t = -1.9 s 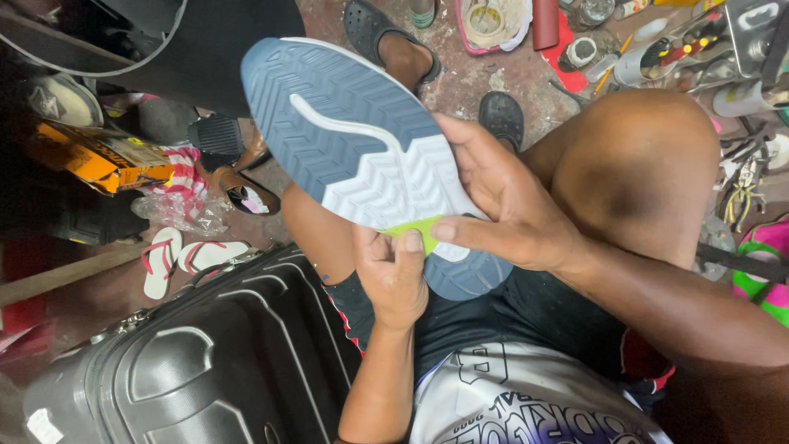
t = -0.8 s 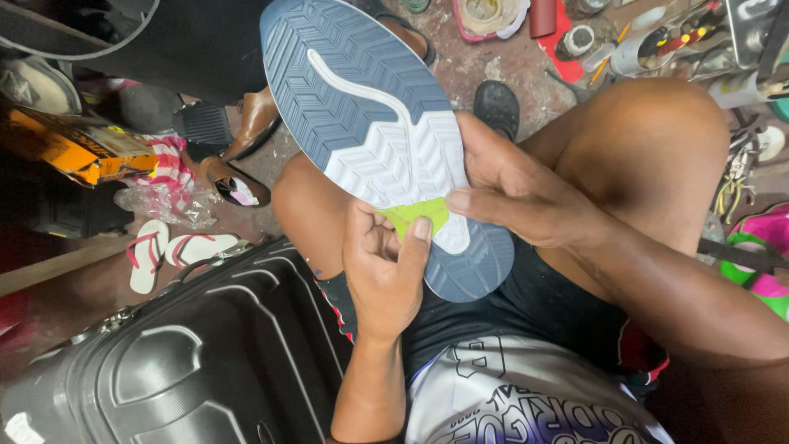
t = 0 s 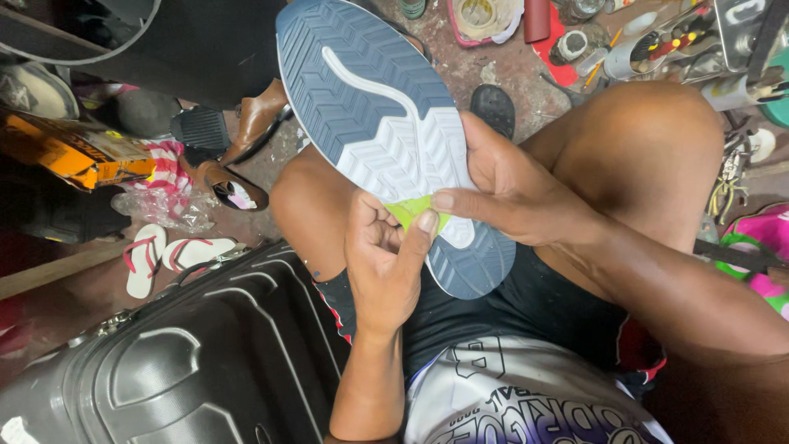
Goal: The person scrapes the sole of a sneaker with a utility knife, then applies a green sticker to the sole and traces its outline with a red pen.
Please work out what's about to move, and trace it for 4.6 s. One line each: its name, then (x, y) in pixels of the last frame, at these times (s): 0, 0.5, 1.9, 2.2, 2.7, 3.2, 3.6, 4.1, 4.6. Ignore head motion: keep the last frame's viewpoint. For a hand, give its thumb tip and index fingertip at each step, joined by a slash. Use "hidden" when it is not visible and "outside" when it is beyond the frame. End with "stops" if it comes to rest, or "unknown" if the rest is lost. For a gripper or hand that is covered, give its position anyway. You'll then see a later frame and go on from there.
blue and white sneaker sole: (397, 148) (400, 157) (411, 154) (404, 137) (384, 137) (395, 138) (385, 150) (376, 140) (395, 146)
lime green sticker: (417, 212) (431, 221) (454, 231) (440, 227) (423, 228) (419, 212) (407, 216) (408, 217) (418, 212)
left hand: (428, 217)/(406, 189) (397, 218)/(413, 214) (451, 235)/(434, 221) (431, 234)/(420, 213) (401, 230)/(396, 180) (409, 204)/(402, 192) (423, 223)/(396, 166) (422, 221)/(399, 167) (410, 236)/(408, 181)
right hand: (435, 204)/(412, 128) (449, 200)/(411, 134) (467, 208)/(395, 145) (460, 208)/(424, 112) (431, 221)/(431, 117) (442, 206)/(416, 119) (458, 203)/(419, 124) (430, 208)/(421, 126) (439, 195)/(421, 121)

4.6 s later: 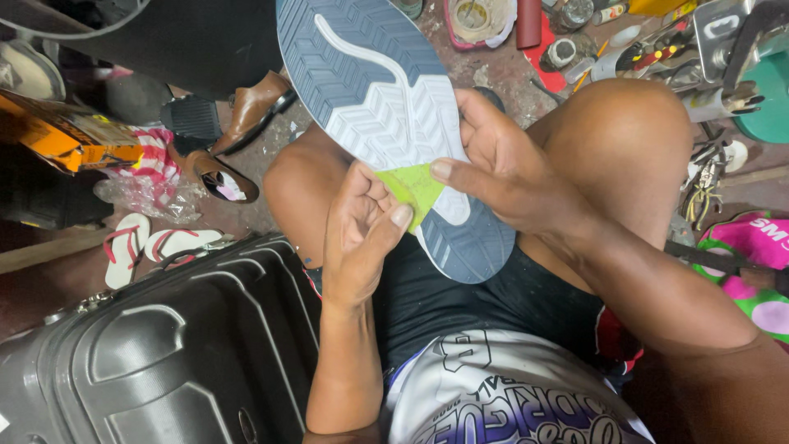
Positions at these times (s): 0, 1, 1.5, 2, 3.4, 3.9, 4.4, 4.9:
blue and white sneaker sole: (392, 123) (426, 100) (522, 74) (477, 73) (341, 98) (355, 121) (370, 128) (408, 110)
lime green sticker: (413, 190) (443, 196) (514, 192) (478, 188) (359, 191) (367, 202) (368, 215) (399, 196)
left hand: (406, 213)/(404, 160) (464, 210)/(428, 180) (528, 194)/(505, 168) (504, 195)/(467, 145) (353, 199)/(346, 177) (360, 199)/(352, 180) (350, 214)/(351, 197) (383, 181)/(384, 168)
right hand: (435, 171)/(417, 100) (467, 183)/(446, 74) (541, 181)/(477, 101) (516, 196)/(446, 92) (374, 181)/(371, 83) (383, 190)/(365, 106) (389, 217)/(382, 122) (426, 188)/(422, 93)

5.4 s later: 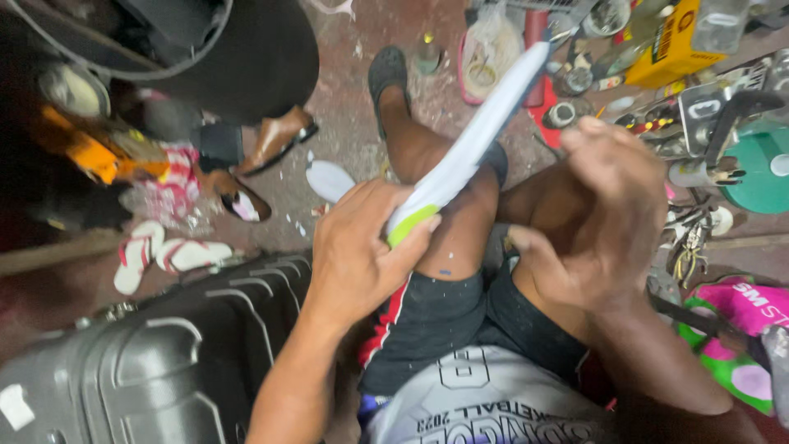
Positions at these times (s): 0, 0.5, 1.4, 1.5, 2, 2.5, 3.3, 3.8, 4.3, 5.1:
blue and white sneaker sole: (466, 154) (462, 172) (448, 179) (448, 179) (435, 177) (429, 174) (444, 177) stops
lime green sticker: (412, 226) (429, 214) (424, 215) (424, 214) (415, 209) (415, 203) (419, 197) (422, 199) (421, 221) (422, 206)
left hand: (431, 220)/(416, 200) (446, 210)/(429, 184) (424, 226)/(404, 209) (422, 224)/(402, 209) (418, 215)/(397, 204) (414, 211)/(393, 201) (417, 221)/(410, 212) (416, 221)/(415, 202) (420, 228)/(418, 227) (421, 225)/(413, 211)
right hand: (494, 221)/(562, 126) (458, 205)/(472, 177) (453, 208)/(459, 175) (451, 208)/(459, 175) (448, 209)/(461, 173) (443, 201)/(456, 171) (444, 199)/(465, 174) (447, 201)/(463, 173) (451, 219)/(460, 183) (447, 204)/(459, 177)

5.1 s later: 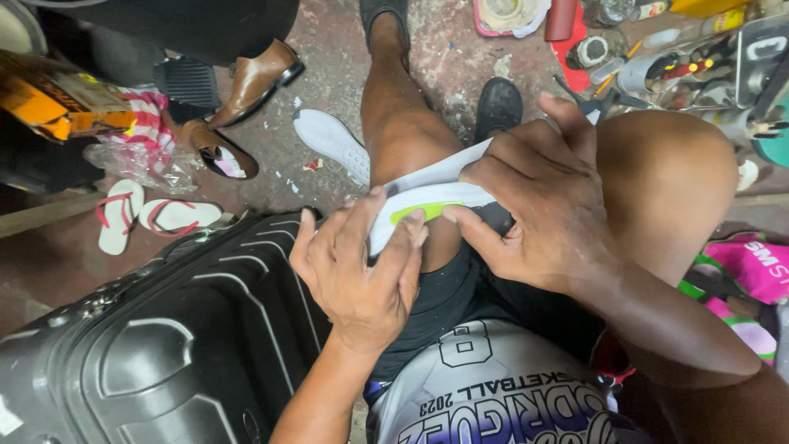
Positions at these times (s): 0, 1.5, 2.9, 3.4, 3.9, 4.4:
blue and white sneaker sole: (450, 179) (481, 121) (562, 161) (570, 155) (409, 89) (361, 75)
lime green sticker: (422, 212) (436, 194) (564, 225) (580, 225) (417, 118) (352, 95)
left hand: (421, 232)/(412, 219) (417, 201)/(420, 190) (589, 228)/(588, 206) (583, 222)/(586, 203) (414, 119)/(415, 110) (351, 102)/(351, 92)
right hand: (451, 209)/(465, 177) (579, 197)/(727, 65) (580, 210)/(530, 174) (624, 192)/(584, 148) (761, 194)/(740, 177) (568, 215)/(562, 212)

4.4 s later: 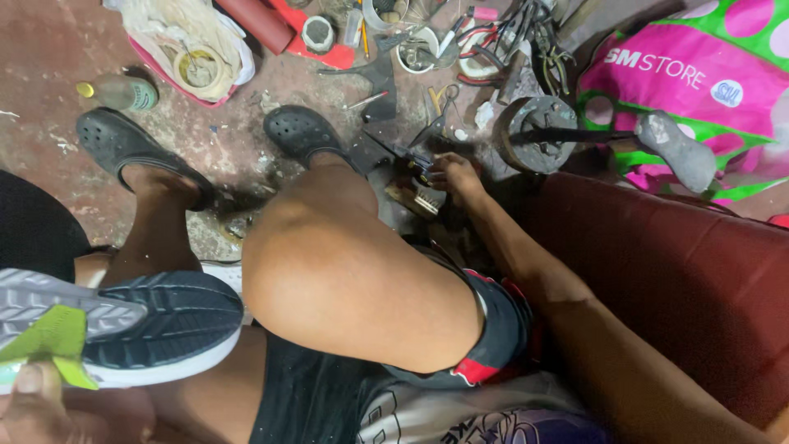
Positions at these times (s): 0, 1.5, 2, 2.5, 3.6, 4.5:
blue and white sneaker sole: (43, 321) (150, 332) (164, 361) (157, 351) (150, 348) (136, 350)
lime green sticker: (52, 343) (231, 334) (232, 359) (225, 350) (223, 345) (216, 350)
red pen: hidden (496, 167) (288, 374) (262, 412) (267, 420) (264, 425)
left hand: (51, 356)/(57, 335) (230, 339)/(221, 320) (233, 363)/(225, 349) (240, 358)/(230, 347) (249, 359)/(223, 343) (239, 359)/(218, 349)
right hand: (437, 152)/(431, 152) (450, 141)/(450, 119) (259, 393)/(242, 379) (223, 396)/(194, 411) (225, 401)/(203, 413) (221, 402)/(198, 422)

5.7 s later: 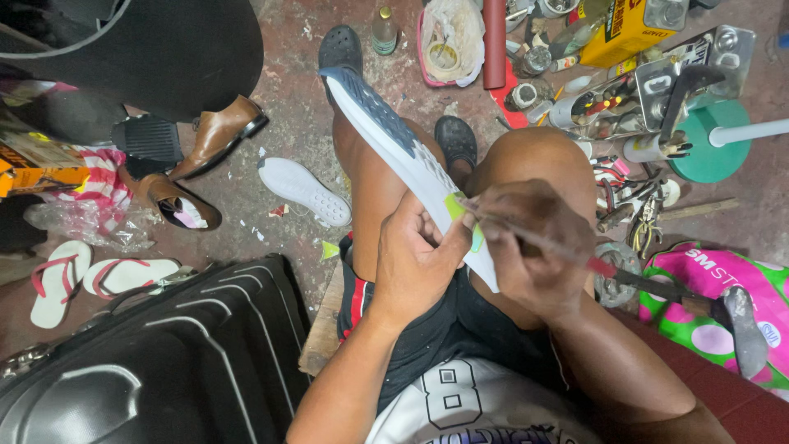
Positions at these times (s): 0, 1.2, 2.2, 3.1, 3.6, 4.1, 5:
red pen: (538, 239) (535, 231) (525, 235) (517, 178) (516, 182) (533, 181) (600, 237)
right hand: (481, 217)/(491, 201) (474, 213)/(482, 202) (462, 217)/(477, 202) (461, 196)/(495, 194) (463, 204)/(494, 200) (475, 198)/(478, 196) (537, 218)/(541, 204)

